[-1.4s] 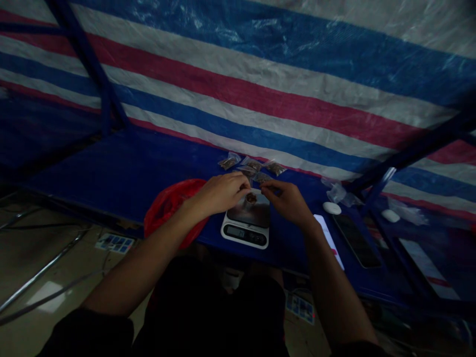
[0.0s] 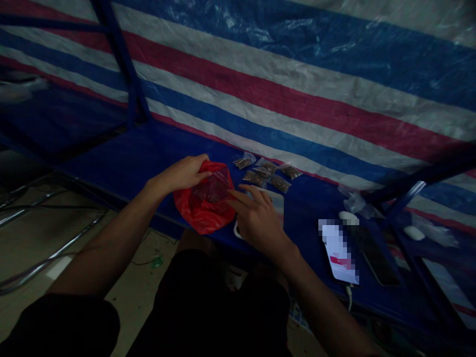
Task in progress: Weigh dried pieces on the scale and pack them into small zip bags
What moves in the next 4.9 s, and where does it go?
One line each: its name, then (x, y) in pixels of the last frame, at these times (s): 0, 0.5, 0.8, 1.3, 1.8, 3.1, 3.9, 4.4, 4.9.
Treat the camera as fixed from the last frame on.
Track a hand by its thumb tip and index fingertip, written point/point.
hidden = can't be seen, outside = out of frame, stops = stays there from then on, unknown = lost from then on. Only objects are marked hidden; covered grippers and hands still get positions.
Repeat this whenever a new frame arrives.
red plastic bag: (205, 198) (213, 185) (213, 192) (209, 194) (209, 191) (207, 177) (210, 181) stops
small clear plastic cup: (268, 199) (268, 199) (268, 199) (268, 199) (268, 199) (268, 199) (276, 199) (276, 194) (283, 185)
small clear zip bag: (244, 161) (244, 161) (244, 161) (244, 161) (244, 161) (244, 161) (244, 161) (250, 157) (244, 148)
left hand: (211, 173)/(209, 171) (208, 166)/(205, 159) (212, 181)/(209, 161) (195, 177)/(201, 171) (194, 178)/(195, 167) (203, 171)/(194, 156) (238, 143)/(236, 153) (256, 163)/(248, 158) (247, 141)/(250, 136)
right hand: (236, 213)/(222, 205) (235, 213)/(227, 211) (224, 210)/(231, 209) (228, 200)/(229, 198) (239, 187)/(232, 185) (286, 177)/(280, 170) (263, 206)/(263, 198) (265, 201)/(265, 194) (274, 190)/(272, 180)

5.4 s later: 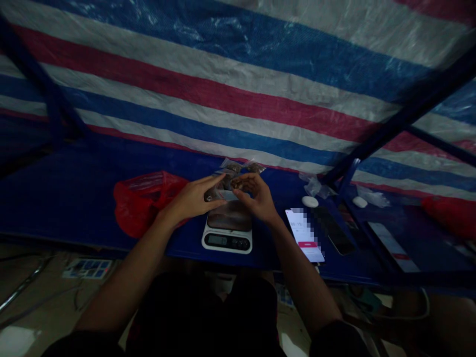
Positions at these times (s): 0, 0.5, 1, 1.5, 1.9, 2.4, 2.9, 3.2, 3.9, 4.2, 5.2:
small clear plastic cup: (238, 184) (226, 192) (228, 187) (227, 179) (228, 185) (229, 183) (239, 186) (257, 187) (260, 194) (260, 194) hidden
small clear zip bag: (216, 192) (214, 194) (216, 190) (215, 183) (217, 188) (219, 190) (198, 188) (206, 187) (228, 202) stops
left hand: (225, 201)/(225, 174) (225, 205)/(224, 175) (225, 201)/(224, 172) (211, 191)/(220, 169) (220, 198)/(223, 171) (219, 196)/(225, 172) (192, 168)/(207, 163) (197, 177)/(210, 162) (238, 212)/(243, 190) (238, 218)/(242, 192) (208, 184)/(212, 186)
right hand: (232, 192)/(238, 179) (223, 202)/(223, 188) (222, 194)/(225, 178) (227, 191)/(232, 170) (231, 192)/(226, 177) (234, 189)/(233, 177) (237, 198)/(234, 180) (255, 194)/(252, 183) (257, 199)/(254, 191) (257, 199)/(252, 191) (254, 192)/(245, 189)

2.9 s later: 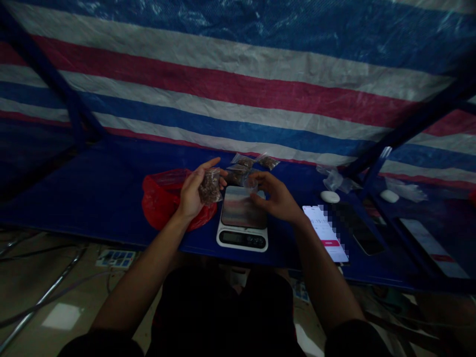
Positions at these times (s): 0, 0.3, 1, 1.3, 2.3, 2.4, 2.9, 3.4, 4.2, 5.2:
small clear plastic cup: (253, 182) (272, 183) (275, 189) (274, 190) hidden hidden hidden hidden hidden hidden
small clear zip bag: (211, 185) (219, 184) (242, 199) (244, 201) (241, 201) (241, 201) (240, 201) (226, 182) (207, 167) (211, 171)
small clear zip bag: hidden hidden hidden hidden hidden hidden hidden (236, 179) (240, 192) (247, 204)
left hand: (205, 166)/(218, 159) (210, 175)/(222, 158) (253, 209)/(257, 186) (253, 216)/(256, 189) (220, 181)/(224, 183) (221, 182)/(225, 184) (226, 188)/(228, 186) (230, 190)/(228, 175) (207, 171)/(210, 166) (205, 170)/(203, 169)
right hand: (251, 195)/(248, 176) (269, 190)/(266, 178) (271, 195)/(268, 186) (271, 195)/(266, 186) (269, 188)/(259, 186) (268, 192)/(256, 185) (259, 202)/(250, 196) (232, 175)/(230, 180) (255, 192)/(252, 191) (275, 178)/(267, 179)

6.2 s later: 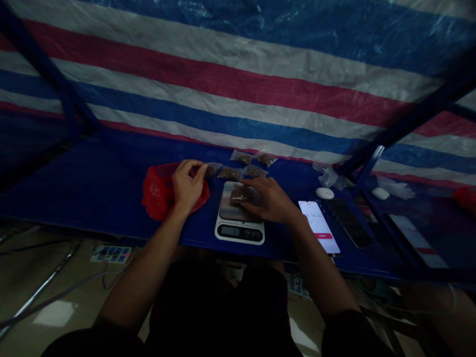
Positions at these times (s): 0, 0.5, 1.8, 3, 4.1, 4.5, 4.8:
red plastic bag: (164, 191) (164, 191) (150, 205) (193, 207) stops
small clear zip bag: (211, 171) hidden (141, 180) (184, 183) (161, 165) (213, 159) (214, 160)
small clear zip bag: (241, 195) (231, 168) (228, 164) (228, 164) (228, 164) (228, 164) (235, 160)
right hand: (243, 203)/(239, 183) (235, 171)/(234, 159) (179, 205)/(182, 207) (228, 185)/(223, 182) (246, 167)/(241, 165) (255, 163)/(251, 159) (255, 163)/(250, 160)

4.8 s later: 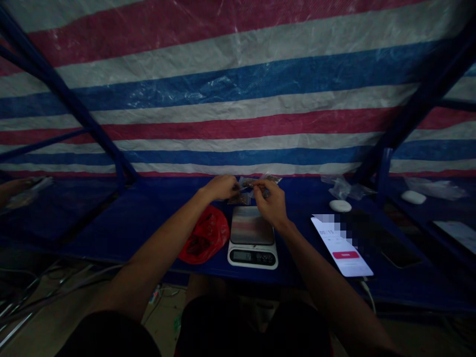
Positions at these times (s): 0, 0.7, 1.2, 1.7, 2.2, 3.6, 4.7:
small clear zip bag: (241, 186) (235, 200) (232, 213) (231, 216) (228, 213) (188, 218) (182, 228)
left hand: (239, 194)/(240, 191) (239, 203)/(234, 203) (240, 202)/(233, 208) (235, 206)/(231, 211) (226, 210)/(224, 218) (199, 225)/(197, 219) (181, 228)/(181, 225)
right hand: (256, 187)/(251, 186) (234, 198)/(237, 206) (232, 206)/(239, 216) (232, 213)/(237, 219) (236, 212)/(237, 217) (232, 207)/(235, 215) (217, 222)/(217, 227)

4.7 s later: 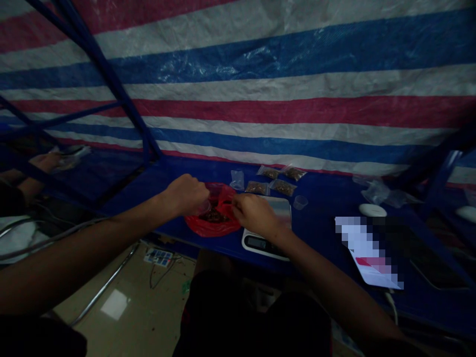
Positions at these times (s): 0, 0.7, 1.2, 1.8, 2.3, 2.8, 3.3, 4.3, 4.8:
red plastic bag: (214, 211) (214, 210) (214, 210) (214, 210) (216, 204) (217, 204) (211, 201) (210, 197) (212, 208)
small clear zip bag: (202, 205) (203, 203) (196, 177) (230, 167) stops
small zip bag of dried pieces: (257, 187) (257, 187) (257, 187) (257, 187) (257, 187) (257, 178) (264, 197) hidden hidden
left hand: (200, 206)/(200, 204) (204, 210)/(202, 204) (204, 183)/(199, 176) (208, 186)/(200, 177) (204, 189)/(207, 184) (215, 218)/(227, 208) (232, 190)/(237, 190) (244, 215)/(249, 197) (214, 211)/(216, 199)
right hand: (235, 205)/(234, 210) (273, 169)/(270, 169) (252, 189)/(249, 193) (258, 167)/(260, 162) (261, 174)/(262, 164) (252, 181)/(253, 176) (264, 203)/(255, 187) (243, 207)/(230, 207) (224, 203)/(225, 202)

